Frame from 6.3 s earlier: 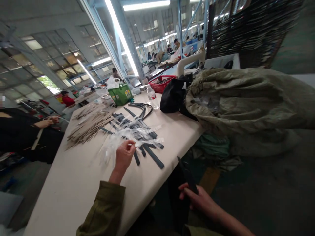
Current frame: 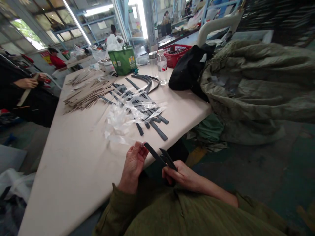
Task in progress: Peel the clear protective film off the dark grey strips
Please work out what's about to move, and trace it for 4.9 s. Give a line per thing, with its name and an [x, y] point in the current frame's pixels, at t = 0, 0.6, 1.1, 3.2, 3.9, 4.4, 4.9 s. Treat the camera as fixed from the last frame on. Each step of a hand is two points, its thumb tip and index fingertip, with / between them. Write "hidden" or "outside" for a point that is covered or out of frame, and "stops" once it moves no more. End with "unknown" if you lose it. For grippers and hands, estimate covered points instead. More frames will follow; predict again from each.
dark grey strip: [156, 155] [155, 161] [151, 167] [141, 175] [142, 172] [143, 171] [147, 170]
clear plastic sleeve: [138, 143] [135, 151] [135, 160] [130, 167] [133, 164] [137, 167] [147, 170]
left hand: [139, 142]/[139, 145] [142, 151]/[142, 153] [149, 165]/[150, 164] [168, 185]/[168, 183] [171, 185]/[170, 184] [176, 188]/[174, 185] [130, 155]/[133, 150]
right hand: [163, 167]/[165, 181] [162, 170]/[167, 187] [168, 175]/[167, 185] unknown

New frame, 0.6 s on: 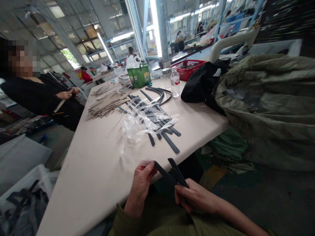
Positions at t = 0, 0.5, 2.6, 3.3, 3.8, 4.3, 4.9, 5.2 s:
dark grey strip: [166, 175] [162, 181] [151, 189] [152, 185] [153, 185] [157, 183] [163, 182] [172, 186]
bunch of dark grey strips: [178, 172] [183, 181] hidden hidden hidden hidden [165, 206] [198, 184]
clear plastic sleeve: [147, 162] [146, 172] [140, 178] [143, 175] [148, 179] [157, 183] [163, 182] [172, 186]
left hand: [154, 163]/[153, 164] [160, 178]/[161, 178] [180, 205]/[180, 204] [184, 206]/[182, 205] [189, 210]/[186, 206] [141, 166]/[144, 161] [155, 164]/[154, 160] [130, 148]/[132, 144]
right hand: [173, 187]/[179, 208] [180, 194]/[179, 206] unknown

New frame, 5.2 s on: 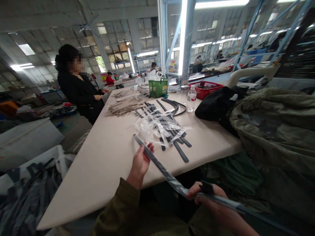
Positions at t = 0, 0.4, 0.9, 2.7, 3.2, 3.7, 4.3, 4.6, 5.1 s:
dark grey strip: [180, 188] [175, 202] [174, 199] outside hidden hidden hidden hidden hidden
bunch of dark grey strips: [207, 189] [201, 171] [179, 168] hidden hidden [178, 183] [182, 185] [191, 186] [201, 183]
dark grey strip: hidden hidden hidden hidden hidden hidden [171, 177] [179, 176] [189, 173]
clear plastic sleeve: [180, 188] [175, 202] [174, 199] outside hidden hidden hidden hidden hidden
left hand: [144, 146]/[146, 143] [154, 147]/[159, 144] [171, 162]/[176, 159] outside [37, 187]/[47, 178] [157, 196]/[157, 197] [174, 179]/[172, 184] [170, 155]/[168, 158] [177, 138]/[176, 139]
right hand: [196, 194]/[190, 198] [193, 177]/[185, 181] [172, 173]/[171, 184] unknown

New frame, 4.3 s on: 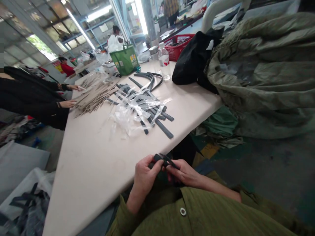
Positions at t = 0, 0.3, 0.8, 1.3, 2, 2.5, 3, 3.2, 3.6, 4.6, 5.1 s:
bunch of dark grey strips: [170, 163] [179, 159] [188, 153] [179, 132] [151, 153] [174, 171] [174, 169] [177, 167] [193, 171] [207, 181] [220, 182]
dark grey strip: [157, 159] [166, 155] [175, 148] [172, 125] [138, 153] [165, 166] [168, 164] [166, 168] [171, 163] [173, 163] [253, 149]
clear plastic sleeve: hidden hidden [155, 109] [171, 154] [158, 168] [145, 148] [154, 151] [148, 148] [160, 154] [162, 154] [247, 125]
left hand: [161, 160]/[160, 165] [152, 138]/[151, 141] [157, 115]/[158, 117] [155, 147]/[159, 148] [159, 168]/[163, 169] [146, 151]/[146, 153] [158, 155]/[156, 155] [152, 156]/[151, 156] [179, 169]/[183, 170] [195, 185]/[198, 179] [274, 192]/[270, 181]
right hand: [165, 168]/[164, 174] [175, 163]/[173, 172] [183, 157]/[178, 164] [175, 141]/[172, 152] [152, 159]/[156, 164] [169, 180]/[175, 193] [167, 178]/[172, 191] [177, 179]/[172, 185] [189, 179]/[189, 186] [196, 182]/[201, 189] unknown

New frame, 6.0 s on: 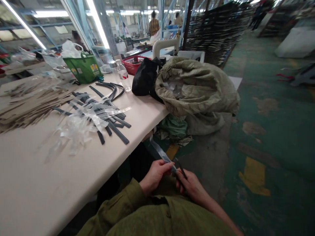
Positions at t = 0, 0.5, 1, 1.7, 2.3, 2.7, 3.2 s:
bunch of dark grey strips: [181, 169] [180, 167] [196, 154] [178, 175] [220, 150] [204, 134] [171, 156]
dark grey strip: [167, 161] [166, 159] [175, 173] [168, 158] [179, 195] [174, 167] [164, 148]
clear plastic sleeve: [163, 155] [163, 156] [175, 173] [168, 158] [179, 195] [174, 167] [164, 148]
left hand: [172, 161]/[171, 164] [165, 153]/[164, 156] [161, 151]/[161, 152] [166, 155]/[169, 157] [179, 156]/[180, 156] [176, 173]/[177, 173] [150, 143]/[154, 137]
right hand: [178, 173]/[179, 183] [175, 168]/[176, 179] [184, 156]/[179, 159] [172, 167]/[167, 165] [209, 151]/[202, 158] [196, 137]/[188, 144] [163, 159]/[162, 165]

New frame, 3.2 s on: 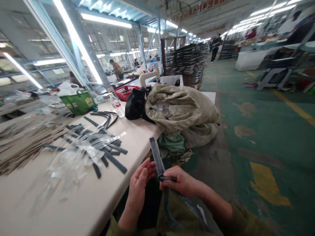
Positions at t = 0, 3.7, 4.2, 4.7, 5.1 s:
bunch of dark grey strips: [168, 178] [98, 206] [130, 187] [145, 177] [142, 178]
left hand: [146, 168]/[150, 161] [87, 206]/[100, 195] [38, 219]/[63, 196] [104, 156]/[108, 163] [122, 137]/[121, 137]
right hand: [161, 183]/[162, 191] [95, 232]/[103, 231] unknown

